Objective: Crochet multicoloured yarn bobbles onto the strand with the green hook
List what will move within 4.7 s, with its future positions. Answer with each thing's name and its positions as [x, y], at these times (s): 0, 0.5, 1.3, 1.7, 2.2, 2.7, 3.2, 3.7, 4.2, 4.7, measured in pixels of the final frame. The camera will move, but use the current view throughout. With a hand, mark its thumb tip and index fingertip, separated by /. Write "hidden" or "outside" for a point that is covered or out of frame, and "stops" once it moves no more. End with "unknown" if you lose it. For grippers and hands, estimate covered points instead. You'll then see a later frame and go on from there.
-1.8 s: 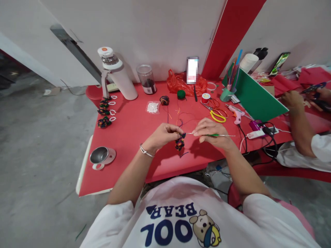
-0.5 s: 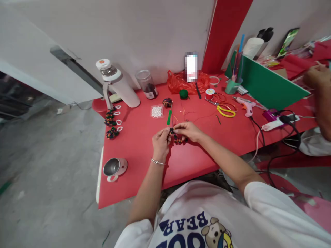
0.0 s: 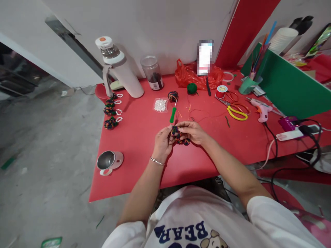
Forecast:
green-handled crochet hook: [173, 115] [173, 115] [173, 115] [173, 115] [173, 115] [173, 115] [173, 115] [173, 115] [180, 117] [196, 128]
multicoloured crocheted bobble strand: [179, 136] [180, 136] [180, 136] [180, 136] [180, 136] [180, 136] [181, 136] [181, 136] [183, 137] [186, 141]
left hand: [173, 125]/[172, 132] [173, 125]/[172, 132] [174, 125]/[172, 133] [174, 125]/[171, 134] [174, 126]/[171, 133] [174, 126]/[172, 133] [175, 126]/[172, 134] [176, 126]/[173, 133] [178, 128]/[176, 135] [183, 134]/[182, 132]
right hand: [179, 129]/[176, 127] [178, 128]/[177, 126] [178, 128]/[178, 127] [178, 127]/[178, 127] [178, 128]/[178, 126] [178, 128]/[178, 127] [177, 127]/[178, 127] [177, 128]/[177, 128] [178, 126]/[177, 126] [183, 130]/[183, 133]

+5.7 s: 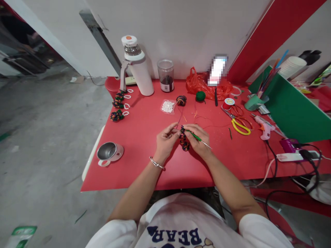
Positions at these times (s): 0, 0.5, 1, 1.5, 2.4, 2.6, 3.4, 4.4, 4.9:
green-handled crochet hook: [197, 137] [201, 134] [202, 134] [192, 143] [204, 136] [200, 136] [195, 141] [200, 138] [201, 139]
multicoloured crocheted bobble strand: [184, 140] [183, 140] [182, 139] [182, 141] [182, 143] [184, 141] [183, 141] [181, 144] [179, 145]
left hand: [183, 133]/[178, 124] [179, 132]/[177, 125] [177, 132]/[178, 126] [181, 131]/[177, 124] [180, 136]/[181, 131] [182, 136]/[182, 129] [180, 133]/[180, 127] [181, 136]/[180, 128] [178, 138]/[179, 130]
right hand: [186, 132]/[182, 129] [189, 130]/[185, 131] [189, 131]/[186, 132] [183, 137]/[179, 133] [191, 134]/[187, 137] [189, 136]/[183, 135] [185, 138]/[181, 133] [187, 141]/[182, 136] [188, 143]/[184, 137]

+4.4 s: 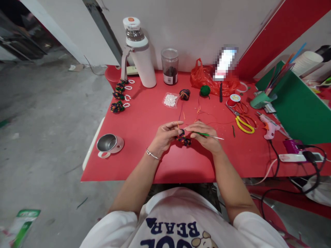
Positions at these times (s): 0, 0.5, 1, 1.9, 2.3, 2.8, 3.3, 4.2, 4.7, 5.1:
green-handled crochet hook: [204, 134] [205, 135] [206, 136] [203, 130] [204, 129] [197, 138] [203, 127] [206, 129] [202, 133] [200, 138]
right hand: [190, 136]/[185, 131] [191, 139]/[187, 133] [191, 139]/[188, 135] [190, 129]/[186, 127] [192, 127]/[188, 126] [186, 132]/[184, 128] [197, 124]/[192, 125] [197, 126]/[193, 129] [191, 131]/[186, 129] [187, 135]/[183, 131]

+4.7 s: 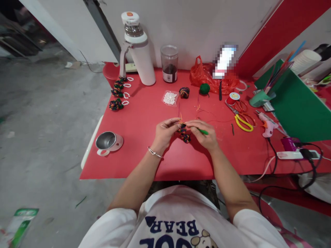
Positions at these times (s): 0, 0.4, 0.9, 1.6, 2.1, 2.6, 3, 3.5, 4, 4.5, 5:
green-handled crochet hook: [202, 131] [200, 135] [207, 127] [194, 138] [194, 137] [206, 131] [209, 130] [208, 132] [207, 127] [205, 130] [218, 145]
multicoloured crocheted bobble strand: [184, 134] [183, 134] [184, 139] [184, 136] [184, 136] [183, 135] [183, 137] [182, 137] [182, 140] [187, 137] [200, 132]
left hand: [184, 125]/[180, 120] [181, 127]/[182, 122] [184, 131]/[185, 126] [184, 124]/[180, 117] [184, 125]/[181, 117] [183, 127]/[182, 119] [182, 129]/[183, 121] [180, 129]/[182, 121] [183, 129]/[183, 122] [187, 126]/[183, 117] [202, 120]/[197, 111]
right hand: [191, 129]/[186, 127] [187, 133]/[183, 129] [197, 124]/[191, 128] [184, 133]/[180, 127] [184, 132]/[182, 125] [192, 130]/[189, 127] [195, 130]/[191, 129] [193, 133]/[190, 130] [199, 125]/[193, 126] [192, 127]/[188, 125] [203, 133]/[204, 125]

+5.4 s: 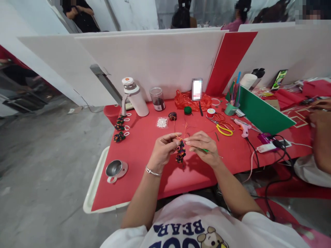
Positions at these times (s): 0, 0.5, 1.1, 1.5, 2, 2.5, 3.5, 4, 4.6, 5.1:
green-handled crochet hook: [203, 149] [214, 150] [203, 157] [209, 141] [205, 154] [206, 154] [207, 156] [217, 156] [205, 159] [217, 154]
multicoloured crocheted bobble strand: [180, 152] [180, 156] [190, 150] [184, 155] [182, 149] [184, 155] [191, 155] [186, 155] [192, 151] [189, 159]
left hand: [182, 142]/[181, 135] [182, 147]/[183, 138] [192, 143]/[187, 133] [190, 148]/[188, 138] [186, 142]/[182, 134] [186, 146]/[185, 139] [191, 145]/[190, 138] [189, 148]/[189, 141] [196, 143]/[190, 134] [192, 149]/[191, 139]
right hand: [189, 150]/[186, 144] [197, 154]/[193, 150] [192, 150]/[189, 144] [202, 143]/[195, 144] [190, 152]/[186, 150] [192, 154]/[188, 151] [195, 153]/[192, 147] [201, 158]/[197, 153] [195, 152]/[192, 147] [202, 157]/[199, 150]

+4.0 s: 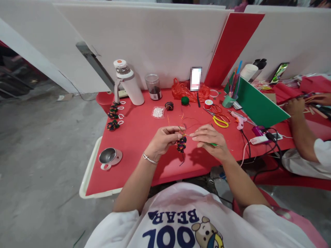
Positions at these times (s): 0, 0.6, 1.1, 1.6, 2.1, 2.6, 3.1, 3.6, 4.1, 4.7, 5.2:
green-handled crochet hook: [212, 144] [200, 147] [211, 142] [215, 144] [201, 147] [210, 134] [202, 153] [211, 136] [206, 146] [216, 140] [200, 151]
multicoloured crocheted bobble strand: [181, 143] [187, 140] [183, 147] [179, 147] [189, 140] [183, 147] [186, 146] [187, 141] [189, 142] [183, 147] [188, 143]
left hand: [184, 136]/[185, 129] [191, 132]/[186, 123] [187, 137]/[187, 128] [183, 140]/[185, 131] [193, 134]/[189, 125] [190, 139]/[189, 131] [189, 136]/[188, 129] [189, 138]/[189, 130] [191, 137]/[190, 131] [188, 140]/[188, 134] [193, 136]/[191, 128]
right hand: [196, 146]/[191, 141] [190, 141]/[187, 136] [197, 145]/[194, 138] [200, 148]/[196, 142] [191, 139]/[189, 135] [199, 139]/[195, 138] [189, 145]/[187, 141] [200, 136]/[194, 136] [193, 144]/[190, 139] [202, 142]/[198, 140] [191, 142]/[189, 138]

